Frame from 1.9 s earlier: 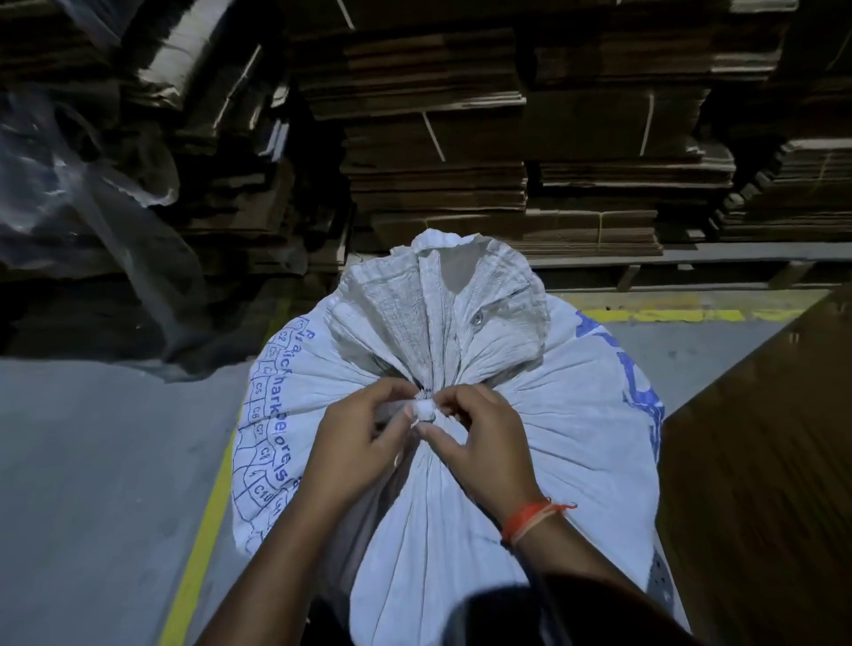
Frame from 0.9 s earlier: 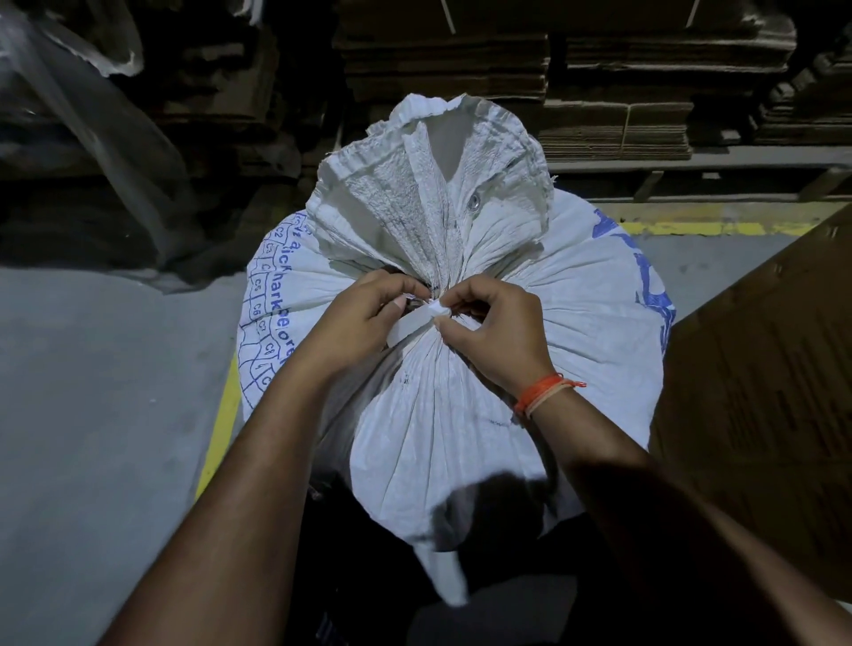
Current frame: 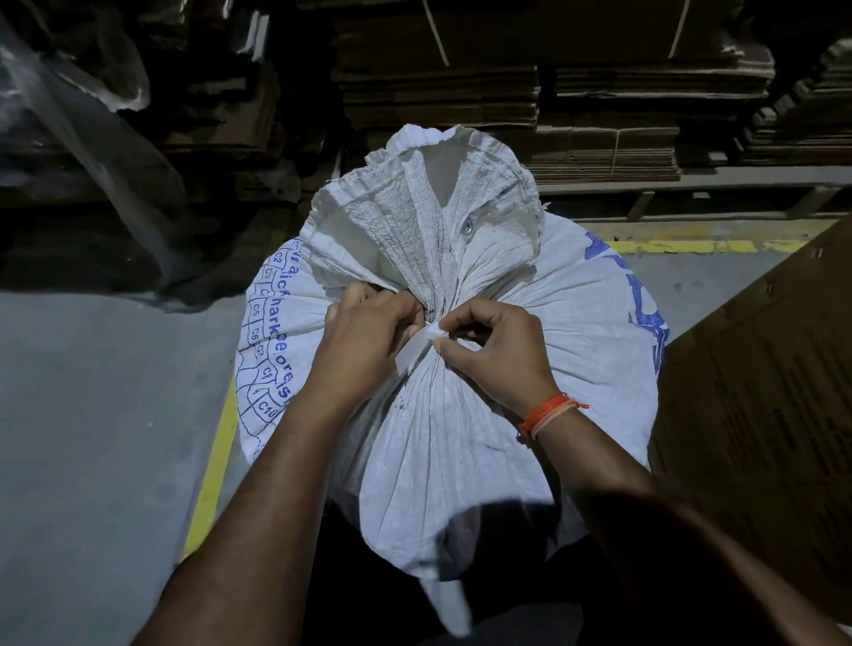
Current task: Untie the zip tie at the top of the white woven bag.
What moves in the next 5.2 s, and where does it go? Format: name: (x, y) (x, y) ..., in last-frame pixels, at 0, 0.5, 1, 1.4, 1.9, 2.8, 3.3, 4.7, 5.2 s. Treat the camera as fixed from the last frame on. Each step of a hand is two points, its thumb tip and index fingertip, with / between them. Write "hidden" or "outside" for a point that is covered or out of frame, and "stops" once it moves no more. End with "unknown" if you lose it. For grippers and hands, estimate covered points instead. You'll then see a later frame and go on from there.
left hand: (417, 326)/(417, 326) (412, 328)/(415, 335) (418, 331)/(422, 339) (421, 333)/(423, 341) (407, 334)/(407, 342) (417, 334)/(419, 341) (413, 339)/(411, 343) (420, 334)/(419, 341) (420, 333)/(423, 341)

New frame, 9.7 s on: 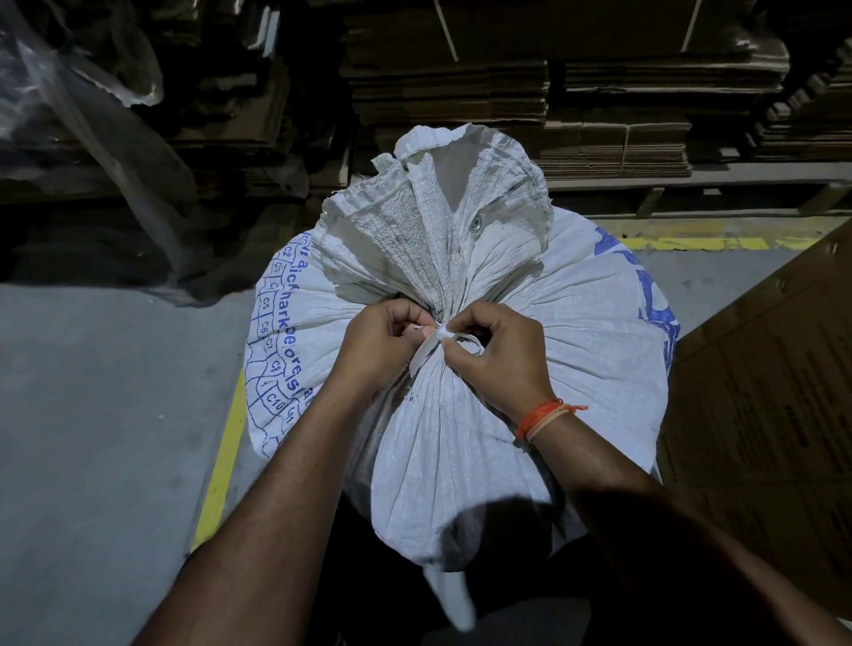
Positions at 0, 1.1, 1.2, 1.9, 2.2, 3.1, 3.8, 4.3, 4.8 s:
left hand: (433, 328)/(434, 332) (428, 329)/(433, 335) (429, 329)/(432, 334) (429, 330)/(427, 332) (431, 329)/(432, 334) (429, 322)/(432, 331) (434, 337)/(439, 332) (436, 336)/(437, 333) (451, 334)/(433, 324)
right hand: (447, 340)/(452, 335) (448, 337)/(452, 334) (448, 337)/(452, 334) (448, 339)/(452, 334) (448, 338)/(452, 334) (447, 337)/(451, 335) (451, 344)/(466, 344) (473, 340)/(503, 362) (477, 335)/(484, 346)

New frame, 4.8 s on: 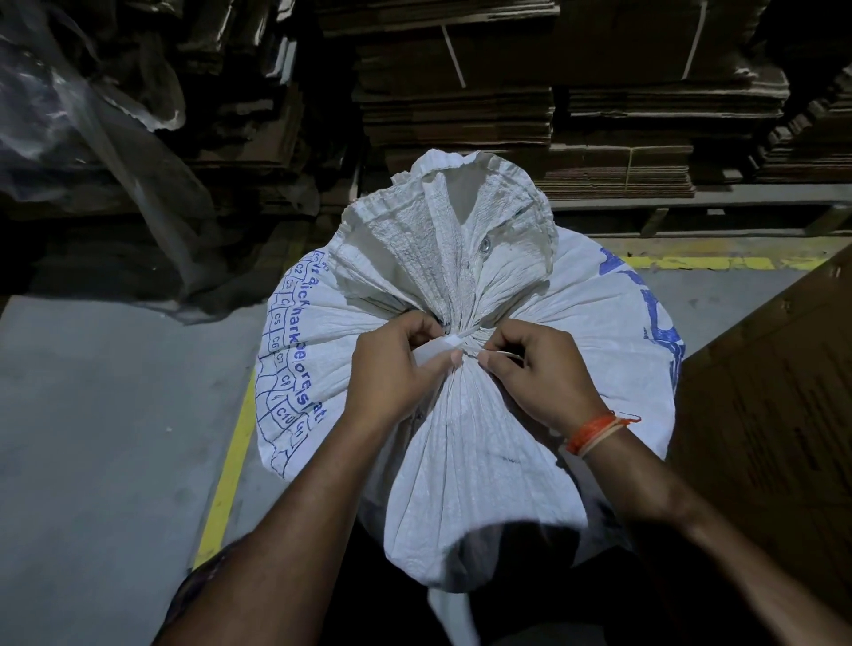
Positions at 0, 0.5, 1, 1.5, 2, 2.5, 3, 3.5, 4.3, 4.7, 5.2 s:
left hand: (459, 352)/(441, 342) (454, 355)/(441, 351) (454, 358)/(442, 356) (454, 360)/(441, 357) (453, 362)/(440, 359) (454, 364)/(441, 360) (452, 363)/(441, 360) (451, 361)/(443, 358) (452, 356)/(448, 345) stops

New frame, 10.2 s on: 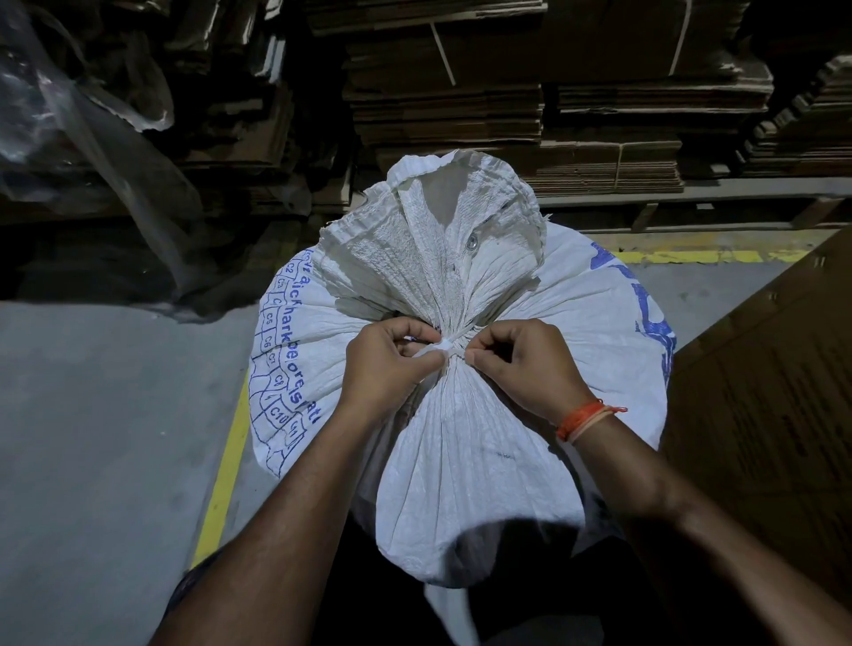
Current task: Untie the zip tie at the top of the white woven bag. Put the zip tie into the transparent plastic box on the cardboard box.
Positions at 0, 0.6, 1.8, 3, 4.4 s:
white zip tie: (446, 345) (446, 345) (449, 347) (482, 329) (611, 370)
left hand: (446, 353)/(441, 341) (445, 354)/(439, 343) (426, 333)/(435, 334) (424, 347)/(412, 330) (493, 328)/(517, 333)
right hand: (468, 352)/(472, 357) (469, 352)/(470, 356) (444, 366)/(450, 337) (483, 338)/(488, 327) (645, 413)/(636, 399)

